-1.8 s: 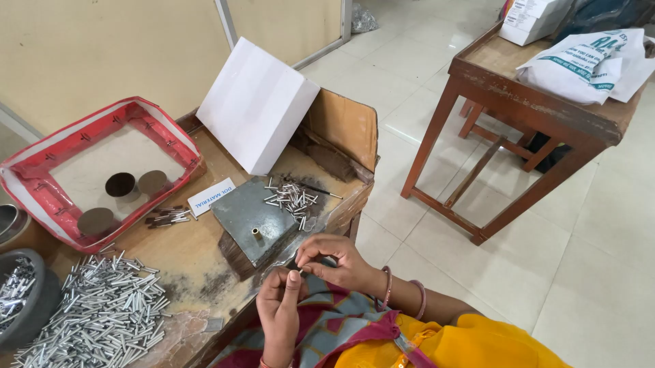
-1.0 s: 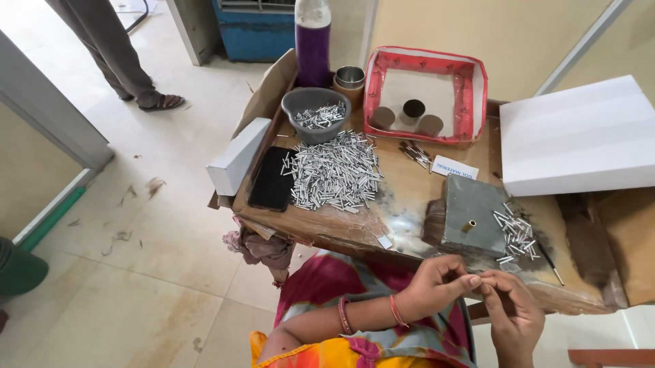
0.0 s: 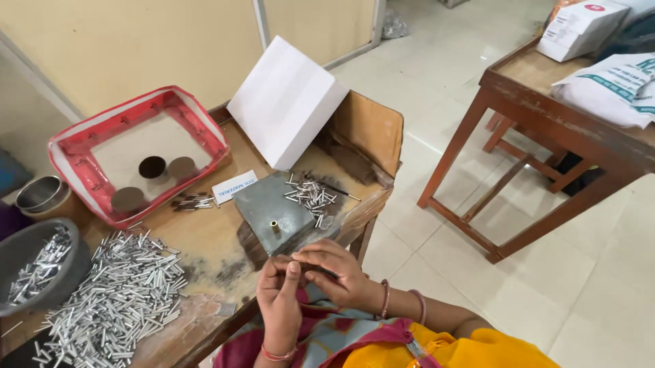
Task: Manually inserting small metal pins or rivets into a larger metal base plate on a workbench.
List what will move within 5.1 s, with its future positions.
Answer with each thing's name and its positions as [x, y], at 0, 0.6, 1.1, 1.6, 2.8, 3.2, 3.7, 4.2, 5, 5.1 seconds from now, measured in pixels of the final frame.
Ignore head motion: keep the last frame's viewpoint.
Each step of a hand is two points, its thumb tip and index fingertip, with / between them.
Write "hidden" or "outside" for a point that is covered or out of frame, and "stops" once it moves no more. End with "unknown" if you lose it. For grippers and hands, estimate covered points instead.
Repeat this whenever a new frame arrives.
small silver metal tube: [294, 260] hidden hidden [328, 237] [327, 232] [328, 233] [323, 229] [319, 232] [315, 236] [314, 237]
left hand: [295, 264]/[296, 272] [235, 249]/[233, 251] [242, 259]/[236, 263] [245, 255]/[242, 258] [249, 252]/[245, 256] [250, 252]/[245, 257] [246, 253]/[241, 257] [246, 254]/[240, 257] [244, 261]/[238, 259] [243, 260]/[238, 259]
right hand: [307, 276]/[297, 257] [453, 121]/[447, 118] [222, 267]/[222, 264] [332, 232]/[329, 232] [334, 228]/[329, 229] [334, 229]/[330, 230] [328, 229]/[325, 227] [325, 229]/[323, 229] [322, 232]/[318, 232] [320, 232]/[317, 232]

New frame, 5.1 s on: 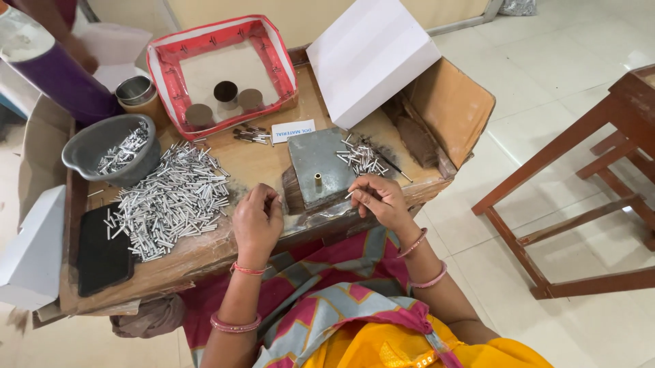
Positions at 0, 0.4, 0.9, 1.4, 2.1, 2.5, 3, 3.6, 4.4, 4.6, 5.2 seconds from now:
small silver metal tube: [349, 195] [349, 192] [347, 193] [323, 216] [326, 164] hidden hidden hidden hidden hidden hidden
left hand: [277, 199]/[273, 197] [277, 198]/[272, 196] [291, 214]/[283, 198] [290, 209]/[289, 198] [281, 185]/[277, 173] [274, 166]/[283, 166] [275, 187]/[270, 180] [286, 210]/[284, 205] [276, 220]/[262, 194] [284, 223]/[290, 205] [309, 222]/[306, 223]
right hand: [356, 191]/[353, 191] [356, 190]/[353, 189] [355, 189]/[352, 188] [326, 217]/[320, 212] [333, 173]/[330, 163] [309, 179]/[300, 172] [293, 209]/[293, 202] [292, 207]/[292, 198] [307, 242]/[304, 236] [316, 230]/[317, 223] [314, 229]/[311, 218]

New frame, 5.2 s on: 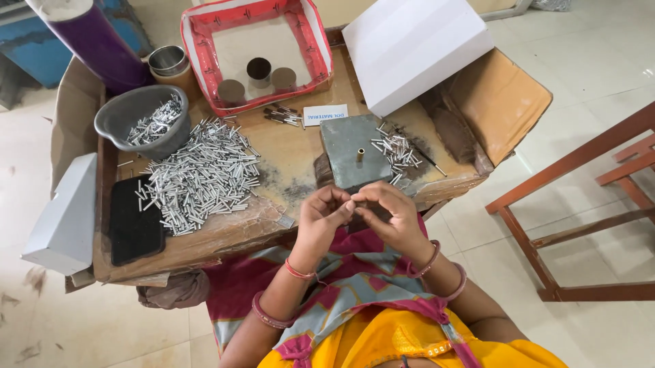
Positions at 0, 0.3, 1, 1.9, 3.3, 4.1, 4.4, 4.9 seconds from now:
small silver metal tube: hidden hidden [346, 194] [371, 212] [367, 208] [369, 207] [370, 203] [381, 205]
left hand: [352, 202]/[348, 203] [324, 201]/[324, 194] [339, 195]/[341, 190] [360, 217]/[367, 210] [364, 213]/[355, 212] [366, 208]/[362, 210] [370, 209]/[362, 208] [380, 209]/[371, 210]
right hand: [359, 209]/[359, 198] [364, 205]/[364, 202] [367, 201]/[366, 203] [376, 216]/[366, 209] [379, 213]/[375, 209] [377, 212]/[374, 204] [381, 206]/[379, 199] [390, 209]/[389, 203]

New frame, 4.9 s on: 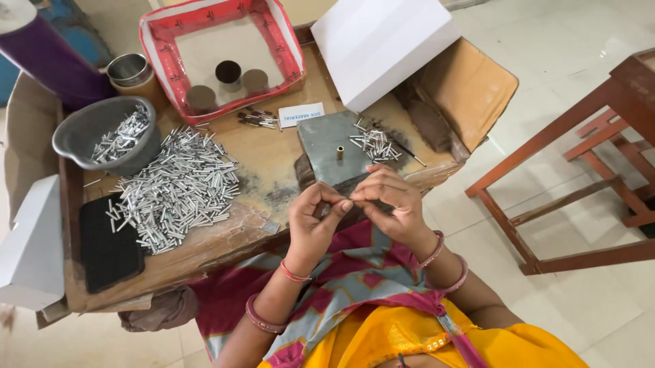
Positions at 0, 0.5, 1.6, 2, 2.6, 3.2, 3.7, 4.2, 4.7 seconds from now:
small silver metal tube: [350, 199] [353, 158] hidden hidden hidden hidden hidden hidden hidden
left hand: [350, 204]/[341, 205] [327, 174]/[321, 178] [274, 163]/[273, 160] [298, 185]/[296, 178] [278, 191]/[271, 185] [306, 232]/[311, 224] [327, 214]/[322, 213] [324, 219]/[321, 219] [230, 196]/[229, 190]
right hand: [359, 203]/[358, 197] [356, 173]/[357, 167] [303, 178]/[304, 172] [304, 181]/[304, 174] [334, 211]/[332, 201] [335, 211]/[334, 205] [335, 225]/[333, 221] [330, 221]/[331, 213] [335, 210]/[337, 210]

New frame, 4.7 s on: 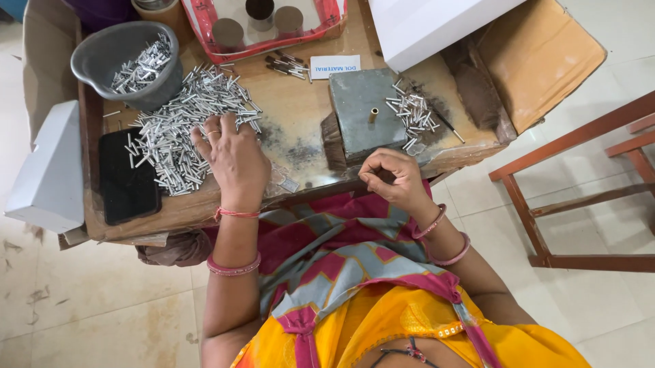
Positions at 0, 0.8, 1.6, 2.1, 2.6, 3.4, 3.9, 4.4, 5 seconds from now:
small silver metal tube: hidden [325, 155] [367, 173] [368, 186] [370, 180] [371, 182] [373, 180] [379, 182] [380, 183]
left hand: [254, 144]/[252, 137] [319, 156]/[319, 154] [366, 177]/[368, 167] [361, 193]/[369, 176] [367, 185]/[359, 182] [368, 188]/[359, 185] [370, 187]/[361, 185] [372, 187]/[365, 185] [380, 185]/[367, 185]
right hand: [365, 177]/[367, 177] [363, 179]/[365, 176] [378, 170]/[372, 171] [375, 191]/[367, 183] [385, 183]/[385, 179] [384, 186]/[380, 181] [387, 188]/[380, 179] [385, 187]/[389, 178] [388, 189]/[387, 182]

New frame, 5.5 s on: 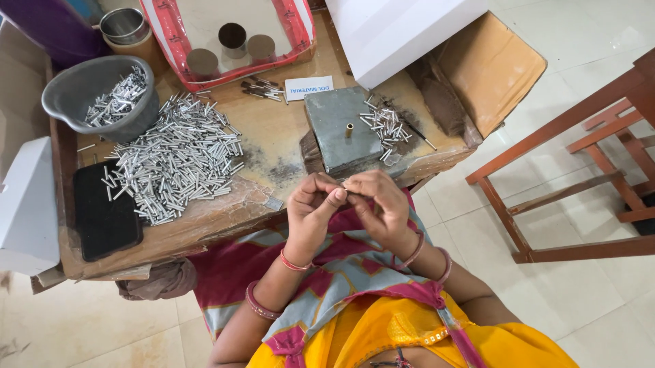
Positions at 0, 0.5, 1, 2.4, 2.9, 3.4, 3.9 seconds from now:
small silver metal tube: [344, 187] [335, 192] [355, 159] hidden hidden hidden hidden
tuft of brown bristles: hidden hidden hidden [311, 161] [336, 176] [335, 179] [284, 172]
left hand: [341, 190]/[336, 193] [297, 176]/[294, 182] [304, 153]/[302, 142] [309, 165]/[308, 161] [334, 184]/[334, 170] [331, 181]/[327, 180] [277, 171]/[271, 171]
right hand: [351, 195]/[350, 183] [345, 197]/[340, 191] [362, 162]/[359, 159] [316, 160]/[318, 154] [342, 176]/[339, 181] [342, 182]/[343, 178] [320, 178]/[321, 174]

